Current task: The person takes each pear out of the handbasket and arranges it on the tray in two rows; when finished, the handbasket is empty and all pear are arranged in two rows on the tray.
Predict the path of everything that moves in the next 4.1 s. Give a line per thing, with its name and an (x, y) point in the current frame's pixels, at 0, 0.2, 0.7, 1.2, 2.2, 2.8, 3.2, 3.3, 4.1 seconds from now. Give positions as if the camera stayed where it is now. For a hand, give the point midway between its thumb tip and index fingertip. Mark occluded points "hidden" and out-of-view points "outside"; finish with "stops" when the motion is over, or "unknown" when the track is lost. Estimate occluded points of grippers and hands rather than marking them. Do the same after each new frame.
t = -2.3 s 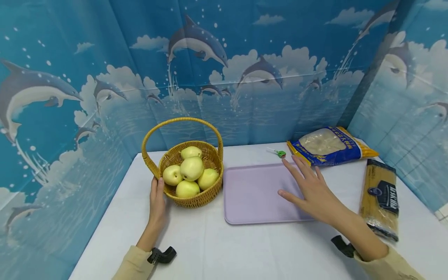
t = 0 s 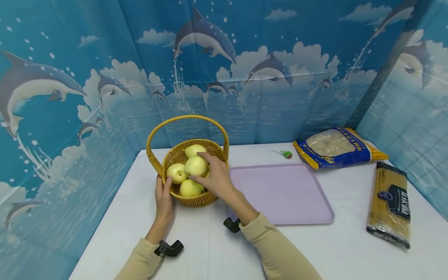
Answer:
yellow-green pear: (196, 167) (197, 168) (214, 170) (233, 169) (240, 173) stops
right hand: (201, 164) (202, 165) (218, 168) (238, 168) (247, 171) (246, 171) (244, 166) (241, 167) (217, 167)

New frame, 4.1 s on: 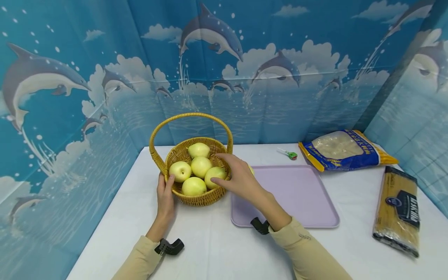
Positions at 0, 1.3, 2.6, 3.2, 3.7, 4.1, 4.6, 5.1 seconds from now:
yellow-green pear: (201, 167) (200, 166) (205, 156) (228, 161) (257, 160) (272, 162) (273, 169) (272, 170)
right hand: (220, 167) (204, 163) (209, 153) (233, 160) (264, 159) (278, 160) (281, 167) (280, 163)

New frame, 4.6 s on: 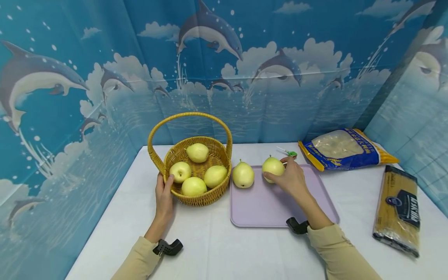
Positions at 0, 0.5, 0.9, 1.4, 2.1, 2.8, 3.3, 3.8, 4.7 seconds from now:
right hand: (281, 167) (280, 163) (281, 156) (273, 155) (257, 162) (212, 159) (191, 157) (187, 163) (183, 162)

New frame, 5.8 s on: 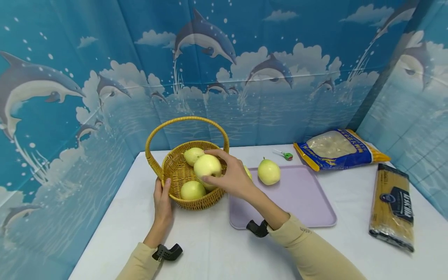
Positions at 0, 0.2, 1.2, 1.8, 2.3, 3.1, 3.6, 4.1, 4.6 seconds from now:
yellow-green pear: (207, 168) (220, 166) (287, 160) (298, 170) stops
right hand: (211, 165) (223, 163) (292, 155) (301, 165) (301, 167) (300, 158) (284, 163) (261, 169) (219, 176)

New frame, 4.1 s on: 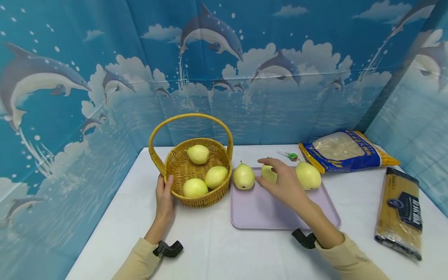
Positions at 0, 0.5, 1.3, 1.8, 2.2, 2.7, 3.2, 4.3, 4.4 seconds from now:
yellow-green pear: (195, 188) (195, 188) (193, 188) (191, 187) (190, 185) (187, 179) (198, 177) (242, 199) (242, 201)
right hand: (264, 169) (222, 175) (199, 182) (193, 185) (193, 184) (189, 175) (200, 173) (244, 196) (245, 197)

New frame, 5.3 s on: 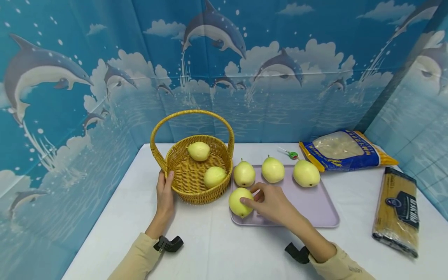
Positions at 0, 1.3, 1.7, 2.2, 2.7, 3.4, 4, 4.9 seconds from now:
right hand: (253, 197) (251, 198) (252, 196) (241, 175) (223, 166) (214, 173) (212, 179) (211, 173)

